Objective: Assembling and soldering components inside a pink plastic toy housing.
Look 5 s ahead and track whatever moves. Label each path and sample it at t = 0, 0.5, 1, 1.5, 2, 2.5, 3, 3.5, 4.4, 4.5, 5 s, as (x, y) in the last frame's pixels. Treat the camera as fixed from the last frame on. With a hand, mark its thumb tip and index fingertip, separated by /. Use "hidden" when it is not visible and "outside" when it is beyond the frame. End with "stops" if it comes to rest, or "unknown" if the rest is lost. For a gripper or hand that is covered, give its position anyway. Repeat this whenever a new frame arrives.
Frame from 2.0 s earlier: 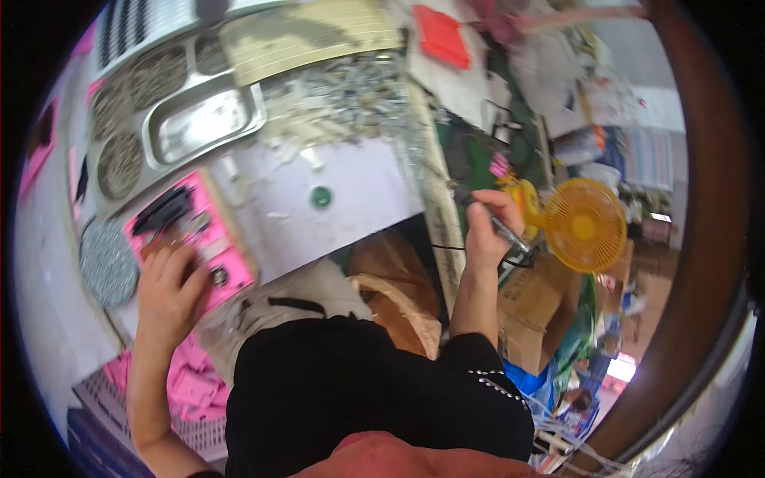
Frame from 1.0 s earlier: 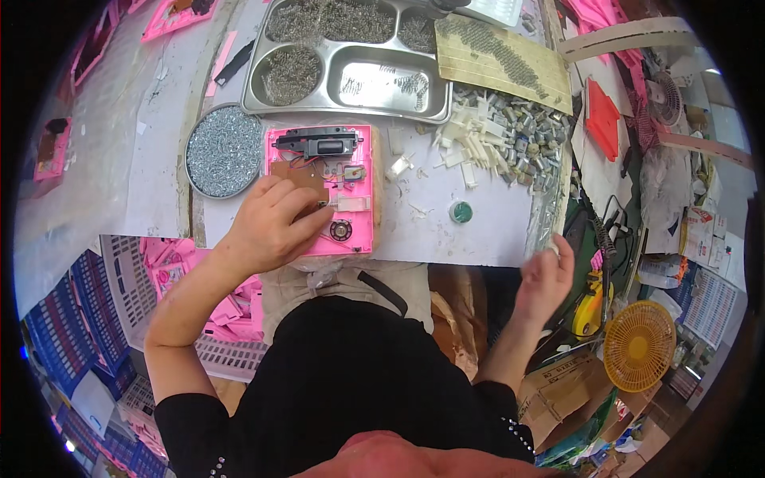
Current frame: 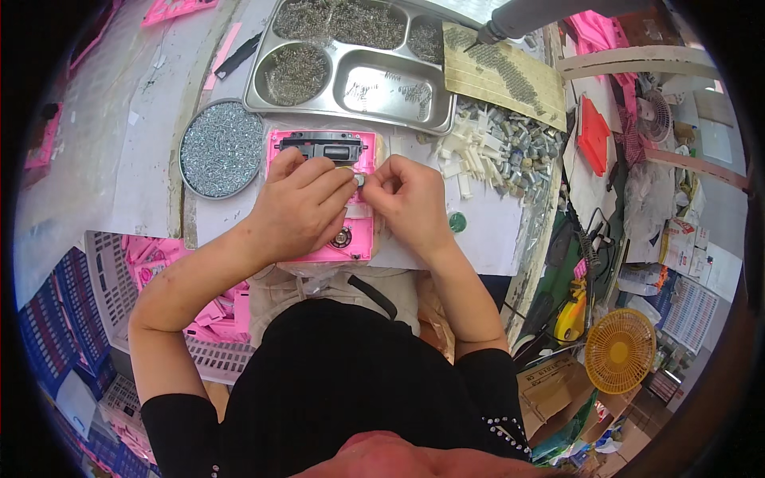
pink plastic back cover: hidden hidden hidden hidden hidden hidden (588, 54) (617, 99) (531, 172) (454, 146) (341, 127)
left hand: (338, 210)/(353, 182) (341, 214)/(360, 180) (339, 209)/(362, 179) (325, 208)/(336, 186) (313, 212)/(332, 184) (297, 214)/(315, 188) (273, 229)/(298, 211) (308, 225)/(320, 191) (324, 225)/(341, 185) (329, 224)/(345, 189) (310, 183)/(282, 107)
right hand: (367, 183)/(378, 185) (375, 195)/(376, 185) (374, 181)/(376, 183) (372, 180)/(378, 178) (351, 247)/(350, 226) (594, 129)/(596, 131) (569, 62)/(574, 61) (627, 100)/(630, 104) (549, 241)/(564, 211) (503, 219)/(519, 166) (399, 195)/(414, 146)

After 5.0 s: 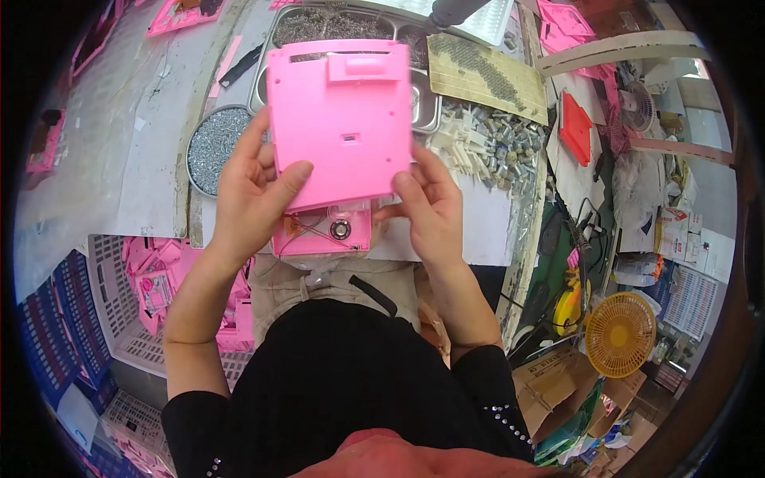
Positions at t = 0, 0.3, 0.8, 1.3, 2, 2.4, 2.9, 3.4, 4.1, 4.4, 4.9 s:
pink toy housing with circuit board: (322, 210) (322, 210) (322, 210) (322, 210) (322, 210) (323, 197) stops
pink plastic back cover: (341, 124) (336, 190) (325, 190) stops
left hand: (313, 176)/(286, 110) (302, 222)/(280, 153) (288, 214)/(271, 164) (284, 216)/(270, 178) (256, 174)/(247, 154) (294, 214)/(275, 175) (229, 169)/(225, 162) (211, 154)/(208, 153) (289, 159)/(270, 159) (292, 160)/(272, 156) (281, 156)/(265, 158)
right hand: (394, 187)/(405, 143) (370, 241)/(388, 191) (360, 239)/(367, 187) (357, 238)/(363, 188) (366, 222)/(365, 180) (357, 225)/(370, 174) (335, 146)/(332, 125) (234, 131)/(241, 122) (368, 139)/(368, 133) (369, 135)/(373, 130) (380, 131)/(378, 125)

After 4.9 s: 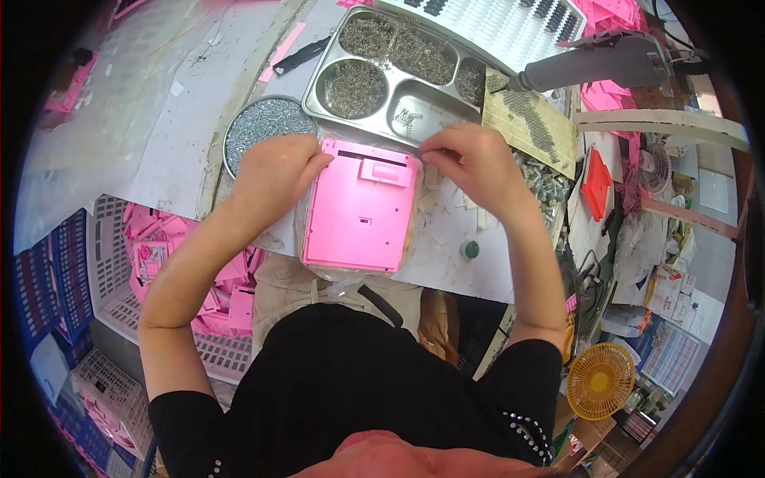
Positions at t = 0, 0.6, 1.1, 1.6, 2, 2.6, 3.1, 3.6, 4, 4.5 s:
gray electric screwdriver: (592, 66) (592, 66) (592, 66) (592, 66) (592, 66) (592, 66) (604, 85) (585, 179) (578, 299) (538, 298)
left hand: (327, 161)/(310, 159) (320, 169)/(316, 167) (268, 141)/(262, 136) (349, 215)/(346, 209) (376, 247)/(387, 240) (370, 249)/(386, 232) (273, 145)/(268, 140) (267, 120)/(258, 119) (362, 246)/(365, 242) (358, 251)/(362, 233)
right hand: (431, 160)/(430, 153) (428, 209)/(427, 197) (395, 218)/(392, 202) (435, 218)/(438, 197) (439, 230)/(441, 213) (464, 215)/(469, 201) (591, 83)/(590, 56) (528, 174)/(544, 124) (493, 284)/(501, 239) (439, 292)/(446, 254)

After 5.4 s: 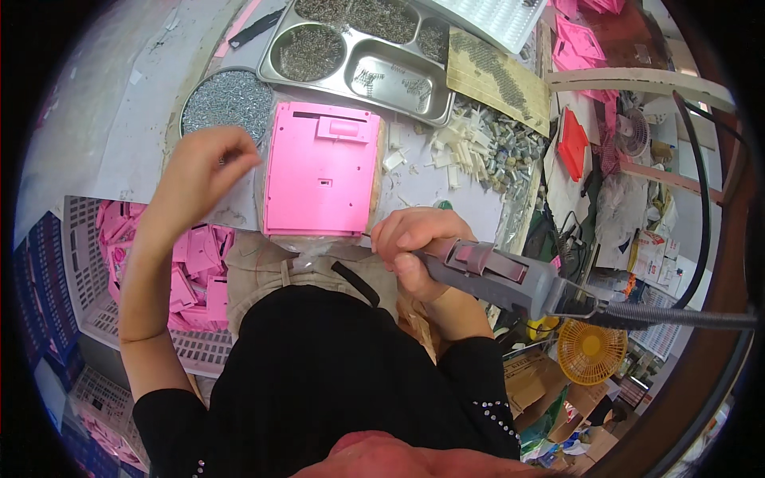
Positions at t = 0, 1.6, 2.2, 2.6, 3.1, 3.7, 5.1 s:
gray electric screwdriver: (484, 271) (512, 114) (521, 103) (460, 115) (391, 60) (376, 51) (356, 169)
left hand: (254, 156)/(246, 152) (313, 221)/(305, 213) (314, 200)/(312, 191) (304, 192)/(296, 184) (285, 183)/(273, 179) (240, 154)/(224, 161) (231, 124)/(225, 123)
right hand: (391, 256)/(405, 239) (394, 113)/(421, 112) (438, 138)/(426, 90) (369, 175)/(359, 121) (317, 122)/(315, 95) (268, 68)/(296, 60) (238, 200)/(264, 165)

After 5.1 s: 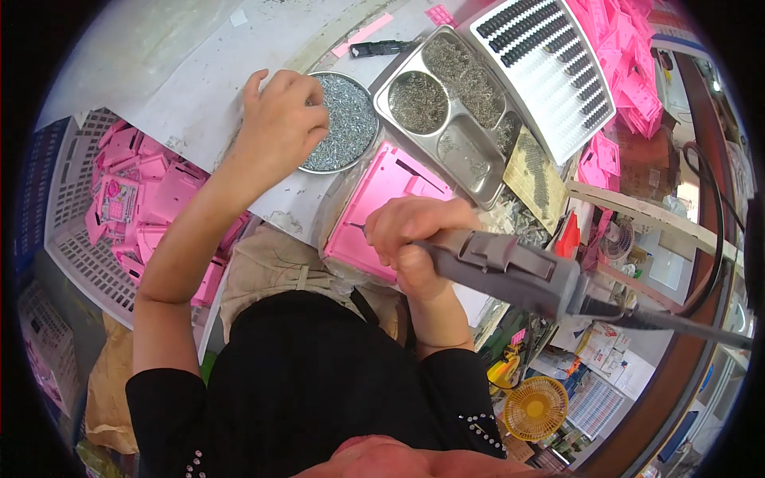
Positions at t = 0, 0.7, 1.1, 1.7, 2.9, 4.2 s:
gray electric screwdriver: (490, 265) (501, 285) (506, 311) (426, 314) (508, 241) (495, 301)
left hand: (321, 129)/(316, 125) (331, 233)/(334, 226) (337, 245)/(340, 240) (318, 250)/(345, 233) (386, 240)/(407, 223) (388, 238)/(409, 221)
right hand: (403, 252)/(415, 225) (389, 286)/(400, 245) (400, 327)/(422, 291) (324, 291)/(343, 283) (483, 221)/(492, 216) (465, 296)/(472, 274)

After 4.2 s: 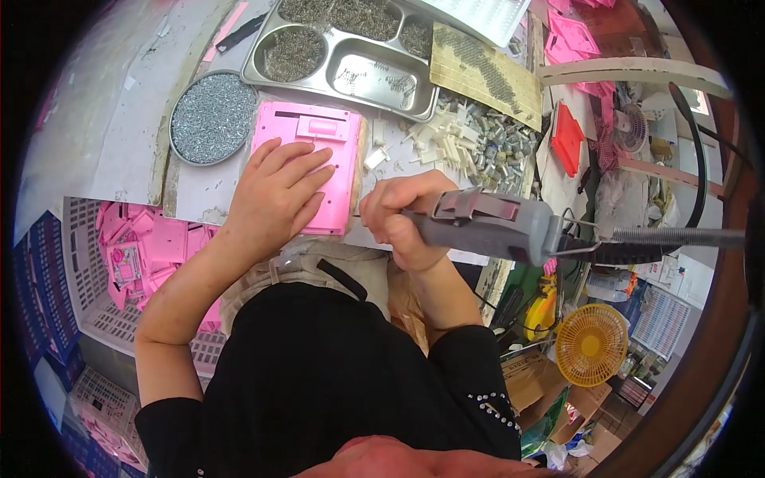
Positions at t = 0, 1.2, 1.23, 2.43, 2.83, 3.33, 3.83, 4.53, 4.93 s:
gray electric screwdriver: (476, 225) (533, 149) (532, 147) (540, 46) stops
pink toy housing with circuit board: outside outside outside (305, 173) (313, 168) stops
left hand: (315, 195)/(328, 168) (156, 51)/(155, 39) (166, 30)/(166, 19) (261, 236)/(258, 225) (286, 238)/(287, 224) (303, 236)/(295, 227) (327, 241)/(334, 222) (279, 269)/(269, 266) (275, 236)/(281, 200)
right hand: (380, 223)/(390, 193) (452, 144)/(463, 113) (456, 147)/(465, 103) (343, 156)/(364, 168) (352, 196)/(383, 140) (339, 213)/(330, 160) (344, 287)/(323, 243) (279, 240)/(277, 218) (300, 231)/(300, 205)

